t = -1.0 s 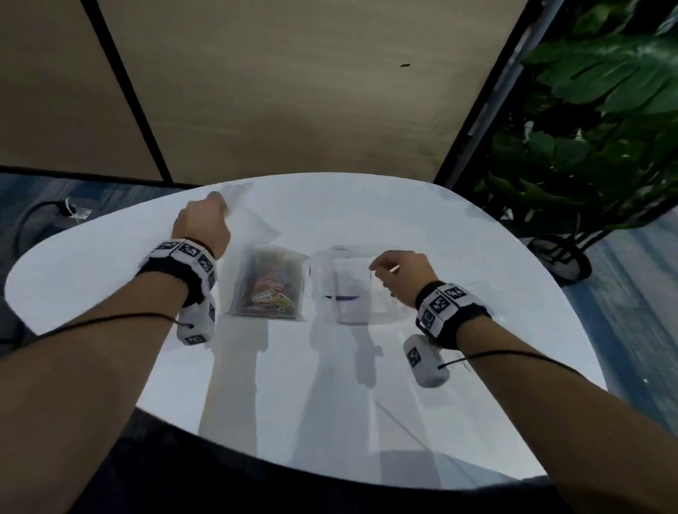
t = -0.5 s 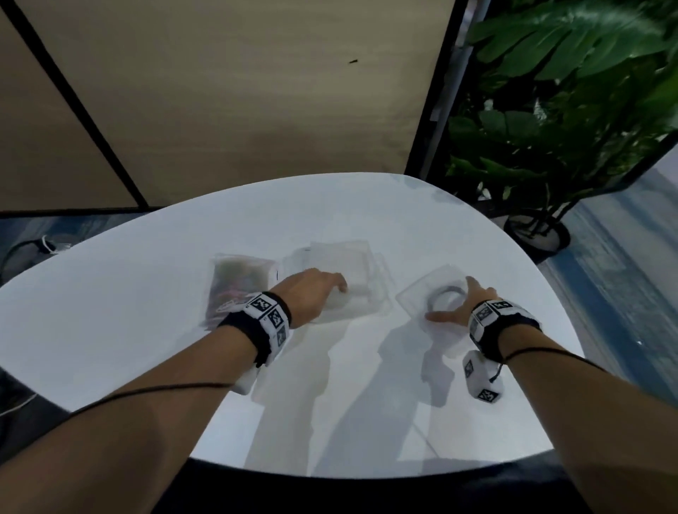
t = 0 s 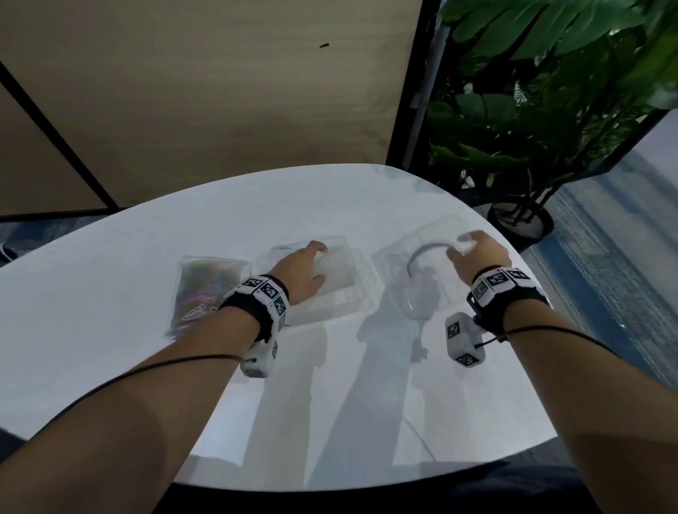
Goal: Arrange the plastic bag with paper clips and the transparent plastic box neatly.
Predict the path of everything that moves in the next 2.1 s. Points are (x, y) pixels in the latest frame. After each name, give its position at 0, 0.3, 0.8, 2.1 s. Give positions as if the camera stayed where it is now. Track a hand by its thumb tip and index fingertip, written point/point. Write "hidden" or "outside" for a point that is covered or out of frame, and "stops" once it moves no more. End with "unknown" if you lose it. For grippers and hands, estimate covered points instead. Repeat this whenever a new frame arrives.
clear plastic lid with handle: (429, 262) (392, 202) (311, 260) (318, 324)
small clear plastic bag: (329, 268) (320, 254) hidden hidden
transparent plastic box: (320, 284) (320, 284) (320, 284) (330, 325)
left hand: (326, 274)/(324, 251) (315, 278)/(326, 241) (242, 260)/(258, 261) (271, 325)/(273, 328)
right hand: (448, 249)/(461, 243) (423, 193)/(428, 186) (337, 239)/(347, 232) (360, 313)/(365, 316)

